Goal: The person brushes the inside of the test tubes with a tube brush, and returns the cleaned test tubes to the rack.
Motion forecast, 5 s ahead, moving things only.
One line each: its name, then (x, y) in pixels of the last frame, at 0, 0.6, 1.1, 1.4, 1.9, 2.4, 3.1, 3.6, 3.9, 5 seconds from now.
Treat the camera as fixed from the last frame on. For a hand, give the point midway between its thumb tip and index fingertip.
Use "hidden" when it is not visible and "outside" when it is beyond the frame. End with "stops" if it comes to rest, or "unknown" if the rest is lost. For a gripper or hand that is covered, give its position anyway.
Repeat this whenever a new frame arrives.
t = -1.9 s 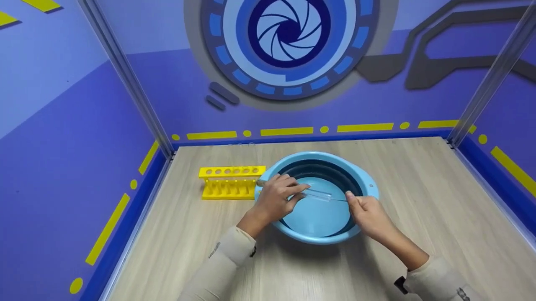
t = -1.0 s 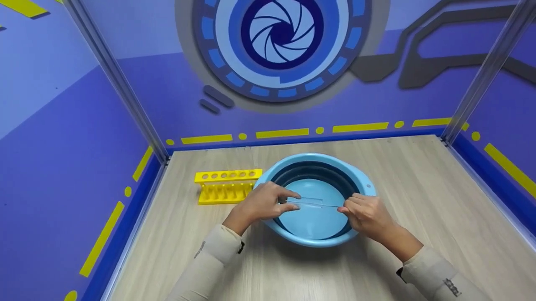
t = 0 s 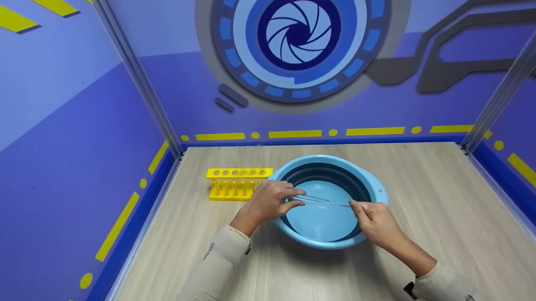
wire tube brush: (313, 200) (324, 199) (326, 202) (331, 205) (335, 208) (346, 195) (336, 200) (327, 199) stops
clear glass test tube: (294, 196) (276, 195) (268, 198) (261, 199) (255, 199) (241, 197) (231, 184) (211, 172) (217, 168) (229, 168)
left hand: (308, 201) (294, 199) (286, 201) (278, 202) (272, 203) (257, 202) (245, 187) (227, 166) (227, 160) (240, 166)
right hand: (358, 216) (369, 216) (376, 217) (384, 218) (389, 223) (399, 215) (372, 210) (361, 207) stops

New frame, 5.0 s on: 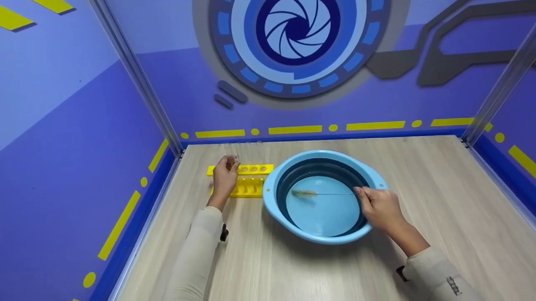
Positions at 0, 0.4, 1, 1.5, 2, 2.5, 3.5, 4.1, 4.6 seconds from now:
clear glass test tube: (242, 166) (242, 166) (242, 166) (242, 166) (242, 166) (240, 161) (241, 150) (249, 145) (261, 162)
left hand: (241, 163) (242, 167) (241, 167) (240, 165) (238, 160) (244, 151) (244, 135) (254, 131) (271, 151)

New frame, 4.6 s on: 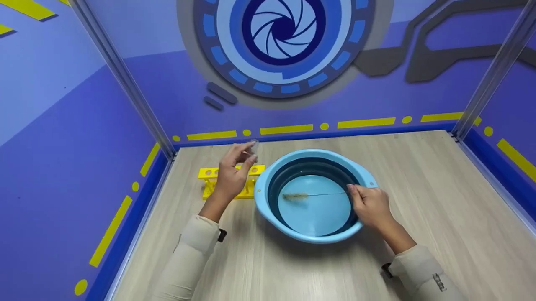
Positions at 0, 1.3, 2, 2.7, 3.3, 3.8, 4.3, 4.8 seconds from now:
wire tube brush: (319, 195) (351, 183) (353, 179) (354, 176) (353, 180) (351, 179) (343, 182) (323, 187)
clear glass test tube: (248, 164) (262, 178) (264, 175) (264, 177) (265, 179) (263, 179) (269, 177) (280, 180)
left hand: (259, 152) (283, 176) (292, 177) (292, 178) (291, 179) (291, 179) (297, 182) (310, 187)
right hand: (356, 198) (397, 193) (408, 191) (410, 192) (408, 192) (405, 192) (398, 191) (373, 200)

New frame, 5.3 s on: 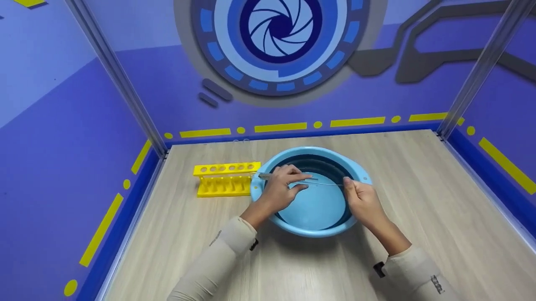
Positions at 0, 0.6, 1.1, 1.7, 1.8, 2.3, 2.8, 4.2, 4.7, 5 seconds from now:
wire tube brush: (307, 181) (297, 182) (298, 187) (296, 180) (294, 178) (291, 184) (292, 183) (291, 189) (294, 185) (295, 185)
left hand: (313, 183) (316, 185) (318, 194) (316, 182) (315, 180) (312, 188) (313, 184) (312, 193) (310, 187) (311, 185)
right hand: (350, 194) (339, 194) (339, 202) (343, 193) (342, 192) (337, 197) (342, 198) (340, 204) (344, 203) (344, 201)

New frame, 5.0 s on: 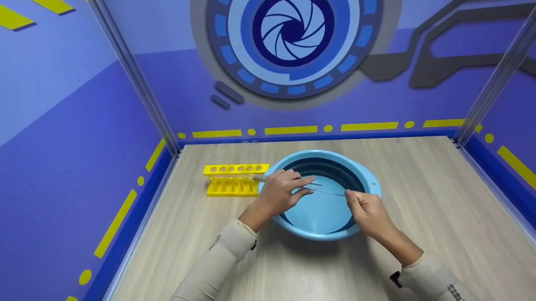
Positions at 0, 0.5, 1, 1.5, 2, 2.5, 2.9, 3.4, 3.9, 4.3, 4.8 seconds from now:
wire tube brush: (301, 187) (301, 187) (303, 190) (300, 187) (302, 182) (306, 184) (311, 185) (319, 185) (331, 189) (338, 185) (348, 187)
right hand: (351, 206) (348, 205) (348, 209) (348, 203) (351, 201) (359, 203) (361, 201) (369, 200) (383, 204) (389, 201) (402, 204)

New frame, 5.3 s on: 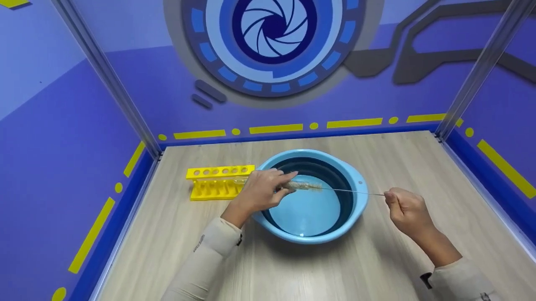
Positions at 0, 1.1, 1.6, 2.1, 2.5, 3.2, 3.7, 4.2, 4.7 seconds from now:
wire tube brush: (338, 190) (349, 190) (346, 188) (346, 191) (345, 190) (345, 190) (332, 193) (317, 193) (302, 192)
clear glass test tube: (271, 183) (274, 180) (266, 177) (264, 184) (263, 185) (260, 181) (270, 186) (277, 188) (286, 189)
left hand: (298, 184) (301, 185) (296, 181) (291, 187) (290, 187) (288, 185) (298, 189) (306, 192) (313, 194)
right hand: (393, 202) (406, 208) (405, 204) (402, 205) (399, 203) (402, 203) (385, 204) (366, 206) (350, 208)

